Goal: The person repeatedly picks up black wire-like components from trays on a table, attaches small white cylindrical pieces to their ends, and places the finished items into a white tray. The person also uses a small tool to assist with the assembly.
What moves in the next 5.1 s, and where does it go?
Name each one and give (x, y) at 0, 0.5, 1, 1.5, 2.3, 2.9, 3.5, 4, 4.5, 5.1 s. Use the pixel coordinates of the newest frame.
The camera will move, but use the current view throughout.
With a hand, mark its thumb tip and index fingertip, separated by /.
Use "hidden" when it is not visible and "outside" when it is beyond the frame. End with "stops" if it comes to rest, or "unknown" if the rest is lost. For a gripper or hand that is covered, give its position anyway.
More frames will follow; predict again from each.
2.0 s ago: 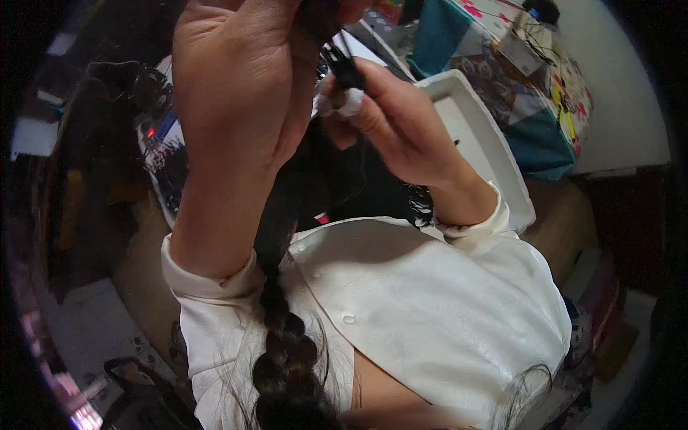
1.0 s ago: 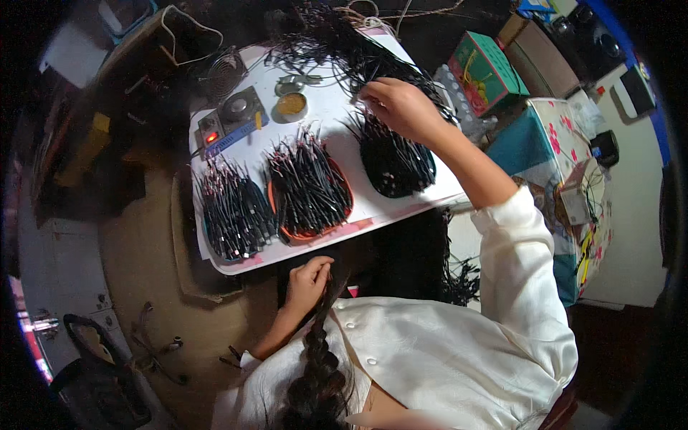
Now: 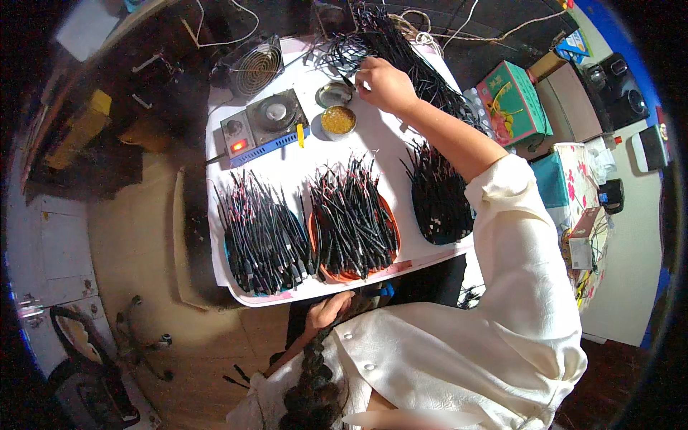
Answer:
flat metal blade: (347, 81) (351, 87) (358, 94) (355, 95) (351, 95) (349, 91) (351, 86) (372, 156) (431, 395) (426, 408)
left hand: (345, 304)/(351, 294) (342, 303)/(348, 292) (343, 302)/(349, 290) (346, 306)/(349, 293) (347, 304)/(347, 292) (348, 304)/(348, 293) (345, 302)/(347, 291) (333, 314)/(339, 303) (375, 325)/(374, 321) (398, 341)/(395, 332)
right hand: (364, 89)/(363, 83) (366, 96)/(363, 84) (362, 93)/(369, 90) (367, 100)/(378, 94) (371, 103)/(368, 95) (364, 99)/(362, 92) (361, 96)/(360, 89) (374, 151)/(362, 147) (429, 340)/(400, 346) (429, 348)/(388, 347)

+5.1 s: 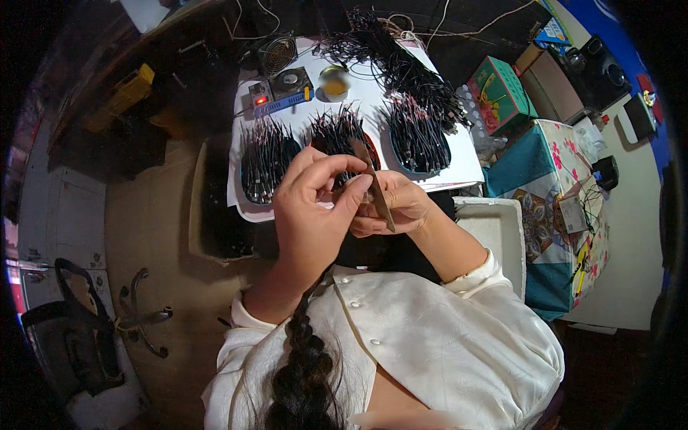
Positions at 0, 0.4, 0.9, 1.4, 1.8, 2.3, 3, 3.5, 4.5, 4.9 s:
flat metal blade: (374, 186) (372, 189) (374, 188) (352, 167) (348, 171) (345, 173) (332, 158) (342, 141) (352, 87) (351, 92)
left hand: (361, 181)/(357, 167) (360, 177)/(353, 169) (360, 178)/(354, 169) (336, 171)/(333, 159) (343, 167)/(339, 157) (337, 164)/(336, 159) (314, 153)/(315, 154) (321, 144)/(322, 144) (358, 251)/(360, 245) (359, 253)/(361, 246)
right hand: (391, 195)/(356, 198) (384, 189)/(363, 195) (383, 185)/(358, 186) (368, 178)/(368, 167) (364, 182)/(364, 172) (361, 185)/(360, 178) (364, 182)/(366, 160) (371, 158)/(375, 135) (365, 92)/(367, 88) (364, 96)/(365, 92)

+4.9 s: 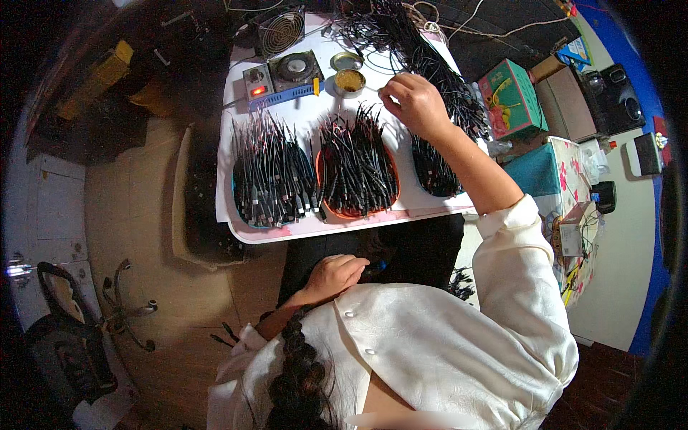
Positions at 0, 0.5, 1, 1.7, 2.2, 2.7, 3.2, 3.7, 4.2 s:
flat metal blade: (371, 90) (366, 94) (362, 98) (372, 77) (357, 73) (359, 64) (377, 89) (381, 90) (389, 89)
right hand: (386, 97)/(387, 93) (383, 106)/(385, 101) (379, 110)/(381, 106) (395, 76)/(399, 78) (380, 72)/(377, 75) (380, 71)/(378, 66) (396, 101)/(393, 95) (407, 104)/(404, 98) (421, 103)/(417, 97)

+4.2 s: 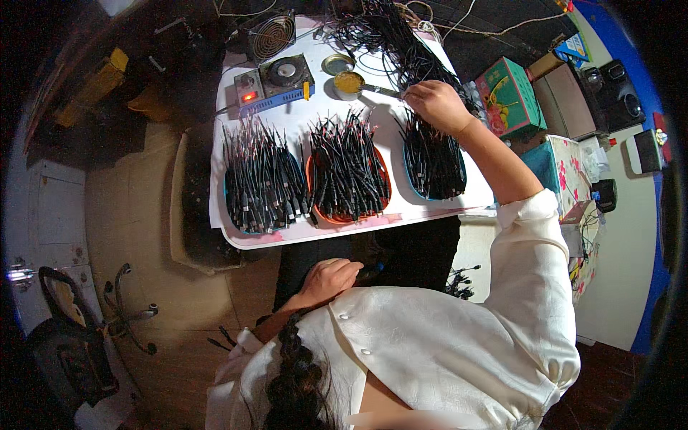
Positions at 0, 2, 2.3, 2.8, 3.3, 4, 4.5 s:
flat metal blade: (382, 90) (359, 74) stops
short black cable: hidden (231, 186) (223, 158) (294, 229) (298, 231) (389, 256) (407, 258)
short black cable: hidden hidden hidden (343, 151) (354, 148) (407, 231) (415, 249)
left hand: (354, 273)/(357, 265) (248, 164)/(237, 168) (229, 153)/(224, 154) (290, 196)/(299, 194) (297, 200)/(304, 194) (395, 242)/(399, 234) (409, 253)/(413, 245)
right hand: (414, 104)/(410, 98) (385, 227)/(385, 237) (385, 217)/(387, 222) (340, 142)/(348, 141) (354, 126)/(359, 125) (406, 240)/(408, 232) (442, 249)/(435, 245)

